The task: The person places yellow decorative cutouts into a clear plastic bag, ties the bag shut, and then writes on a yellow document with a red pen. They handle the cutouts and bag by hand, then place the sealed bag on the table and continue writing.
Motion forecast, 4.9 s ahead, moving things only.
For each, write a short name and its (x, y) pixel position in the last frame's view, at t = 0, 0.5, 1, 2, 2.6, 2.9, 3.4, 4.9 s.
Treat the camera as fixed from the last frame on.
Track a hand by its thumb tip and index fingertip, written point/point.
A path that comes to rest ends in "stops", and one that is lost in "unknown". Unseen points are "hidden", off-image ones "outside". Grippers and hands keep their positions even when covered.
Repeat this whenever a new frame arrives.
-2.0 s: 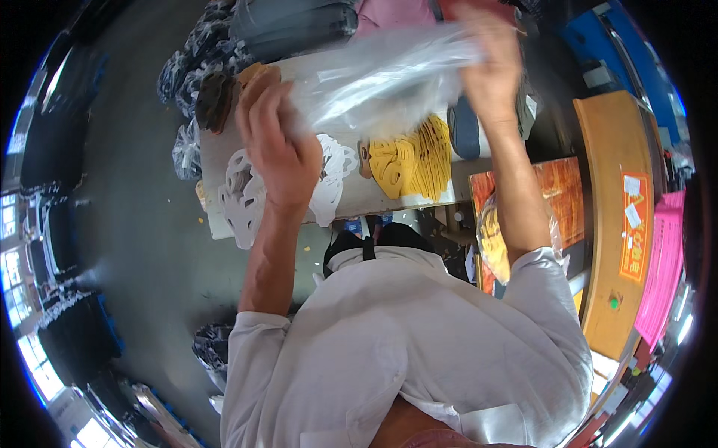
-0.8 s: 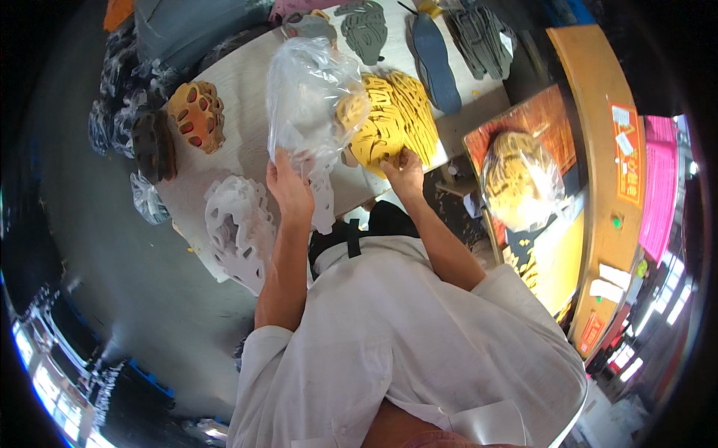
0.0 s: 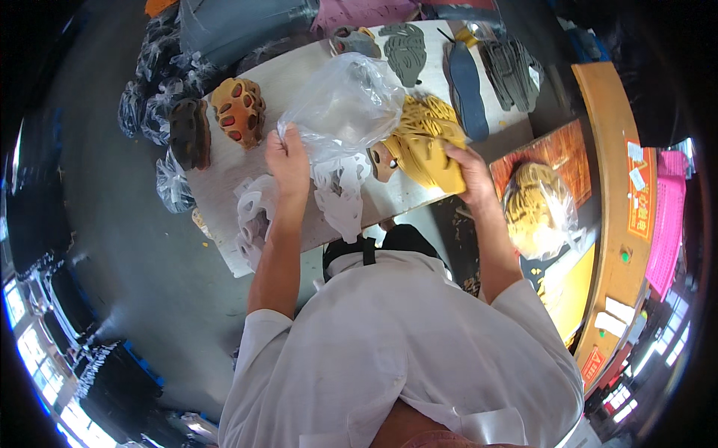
clear plastic bag: (342, 109) (335, 111) (320, 112) (298, 134) (312, 101) (311, 109) stops
thin stack of yellow cutouts: (426, 151) (431, 113) (347, 100) (299, 136) (311, 116) stops
stack of yellow cutouts: (447, 121) (447, 121) (447, 121) (447, 121) (447, 121) (447, 121) (454, 125) (419, 166)
left hand: (292, 126)/(295, 140) (305, 135)/(313, 142) (306, 127)/(328, 132) (295, 150)/(296, 147) (292, 148)/(281, 146) (409, 183)/(407, 180) (403, 185)/(399, 181) (374, 171)/(379, 179)
right hand: (449, 146)/(439, 141) (470, 118)/(449, 116) (375, 81)/(367, 82) (318, 137)/(322, 133) (361, 44)/(361, 31) (456, 133)/(472, 122) (454, 152)/(464, 115) (429, 173)/(397, 158)

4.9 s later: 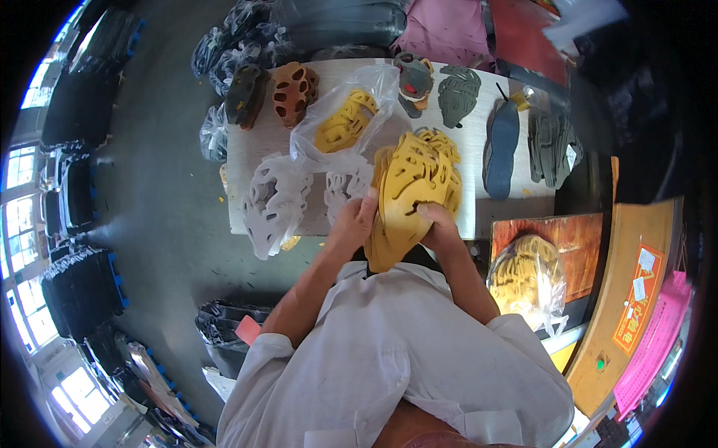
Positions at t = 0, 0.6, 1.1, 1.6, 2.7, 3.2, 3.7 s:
clear plastic bag: (343, 116) (318, 144) (347, 112) (336, 119) (360, 127) (362, 123) (357, 127)
stack of yellow cutouts: (408, 196) (335, 80) (322, 84) (331, 86) (356, 108) (369, 119) (365, 113)
thick stack of yellow cutouts: (440, 151) (440, 151) (440, 151) (440, 151) (440, 151) (440, 151) (433, 176)
left hand: (374, 189)/(379, 200) (320, 99)/(315, 99) (313, 84)/(311, 82) (312, 86)/(311, 84) (351, 126)/(360, 116) (364, 113)/(357, 116) (386, 149)/(378, 149)
right hand: (420, 208)/(400, 186) (342, 128)/(354, 108) (326, 140)/(333, 121) (339, 131)/(338, 131) (409, 91)/(404, 91) (419, 93)/(415, 92) (457, 179)/(467, 179)

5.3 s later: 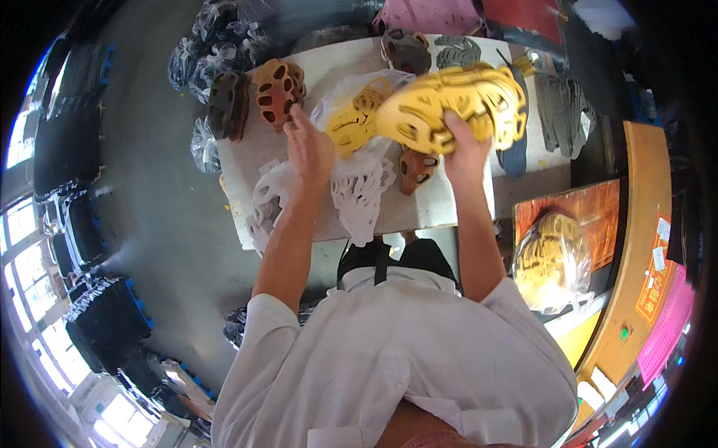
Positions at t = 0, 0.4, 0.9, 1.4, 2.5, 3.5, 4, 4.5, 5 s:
clear plastic bag: (353, 118) (338, 127) (339, 129) (341, 128) (362, 117) (369, 124) (376, 122) (590, 346) (575, 378)
thick stack of yellow cutouts: (451, 109) (361, 114) (342, 118) (347, 122) (354, 116) (360, 128) (369, 126) (592, 364) (581, 403)
left hand: (321, 130)/(296, 109) (294, 133)/(285, 118) (287, 136)/(284, 118) (294, 163)/(284, 144) (290, 152)/(289, 133) (306, 145)/(315, 131) (270, 137)/(275, 122) outside (609, 382)/(615, 374)
right hand: (452, 117)/(460, 100) (357, 124)/(364, 110) (340, 151)/(343, 146) (427, 134)/(436, 132) (411, 73)/(417, 69) (397, 97)/(390, 63) (486, 94)/(479, 88) (650, 350)/(654, 345) (596, 409)/(601, 405)

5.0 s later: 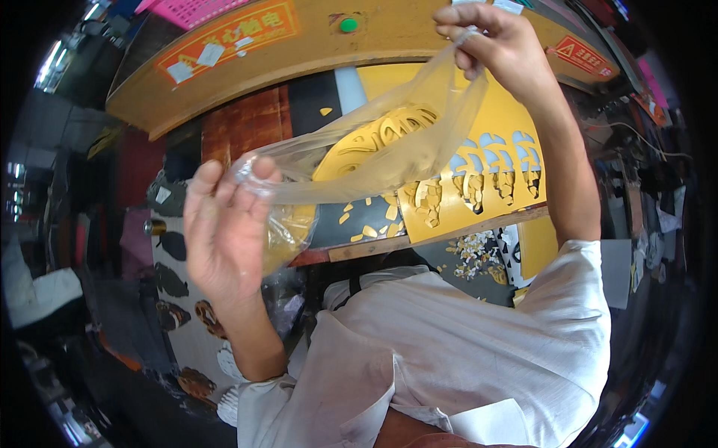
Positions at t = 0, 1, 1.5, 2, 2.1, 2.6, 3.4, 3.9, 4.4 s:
clear plastic bag: (376, 148) (432, 166) (421, 143) (423, 144) (422, 142) (423, 143) (417, 146) (411, 150) (412, 149)
thick stack of yellow cutouts: (376, 146) (419, 143) (430, 143) (433, 148) (428, 142) (430, 147) (422, 151) (415, 158) (415, 155)
left hand: (203, 203)/(214, 163) (401, 143)/(409, 121) (392, 103)/(409, 126) (396, 121)/(397, 113) (391, 125)/(390, 107) (386, 126)/(383, 112) (373, 134)/(383, 144) (415, 129)/(412, 131) (398, 117)/(403, 121)
right hand: (454, 34)/(441, 24) (418, 129)/(414, 123) (420, 95)/(401, 83) (414, 116)/(402, 113) (401, 107)/(387, 103) (401, 98)/(396, 97) (420, 105)/(411, 111) (421, 105)/(421, 108) (419, 103)/(420, 114)

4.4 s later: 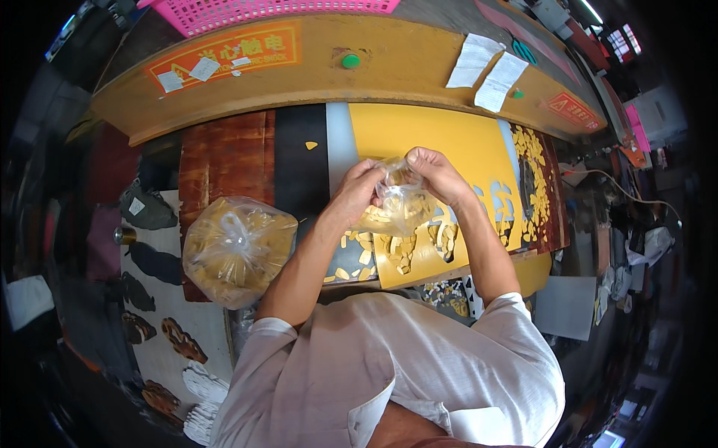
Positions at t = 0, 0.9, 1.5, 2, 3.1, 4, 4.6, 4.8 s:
clear plastic bag: (395, 202) (392, 210) (376, 210) (314, 247) (301, 245) stops
large knotted bag of yellow cutouts: (238, 251) (238, 251) (238, 255) (237, 252) (232, 254) (227, 257) (221, 259) (217, 258)
thick stack of yellow cutouts: (397, 208) (397, 214) (372, 213) (310, 254) (300, 252) stops
left hand: (385, 167)/(390, 172) (405, 189)/(403, 193) (258, 238)/(231, 231) (230, 225)/(234, 226) (230, 234)/(230, 238) (219, 240)/(201, 222) (236, 242)/(231, 240) (225, 255)/(232, 257)
right hand: (409, 157)/(408, 168) (398, 177)/(391, 174) (405, 147)/(399, 159) (341, 180)/(343, 197) (291, 217)/(278, 213) (227, 231)/(217, 219) (219, 197)/(213, 195) (222, 196)/(216, 197)

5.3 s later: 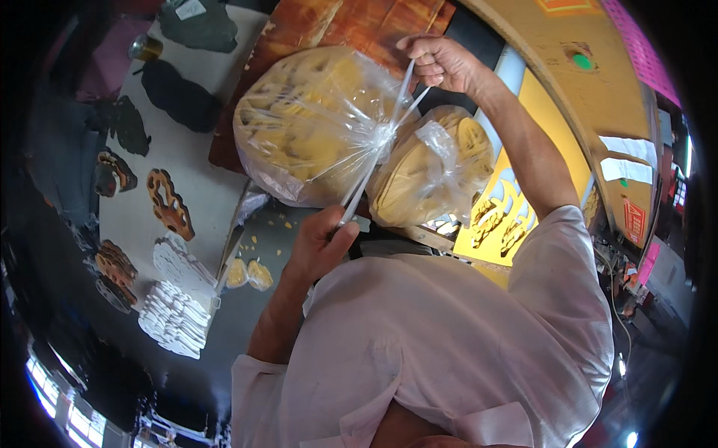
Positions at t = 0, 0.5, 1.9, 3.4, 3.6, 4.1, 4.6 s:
clear plastic bag: (432, 168) (432, 168) (426, 175) (431, 189) (429, 185) (419, 182) (416, 180)
large knotted bag of yellow cutouts: (320, 127) (324, 137) (337, 141) (346, 137) (337, 129) stops
thick stack of yellow cutouts: (430, 171) (430, 171) (420, 180) (426, 196) (422, 192) (411, 190) (412, 185)
left hand: (350, 223)/(343, 234) (401, 136)/(419, 104) (357, 96)/(355, 83) (466, 165)/(465, 107) (471, 165)/(471, 116) (437, 153)/(453, 106) (439, 110)/(448, 77)
right hand: (409, 50)/(402, 45) (473, 103)/(454, 80) (446, 173)/(443, 145) (468, 145)/(466, 135) (468, 141)/(470, 131) (462, 131)/(461, 128) (468, 138)/(468, 125)

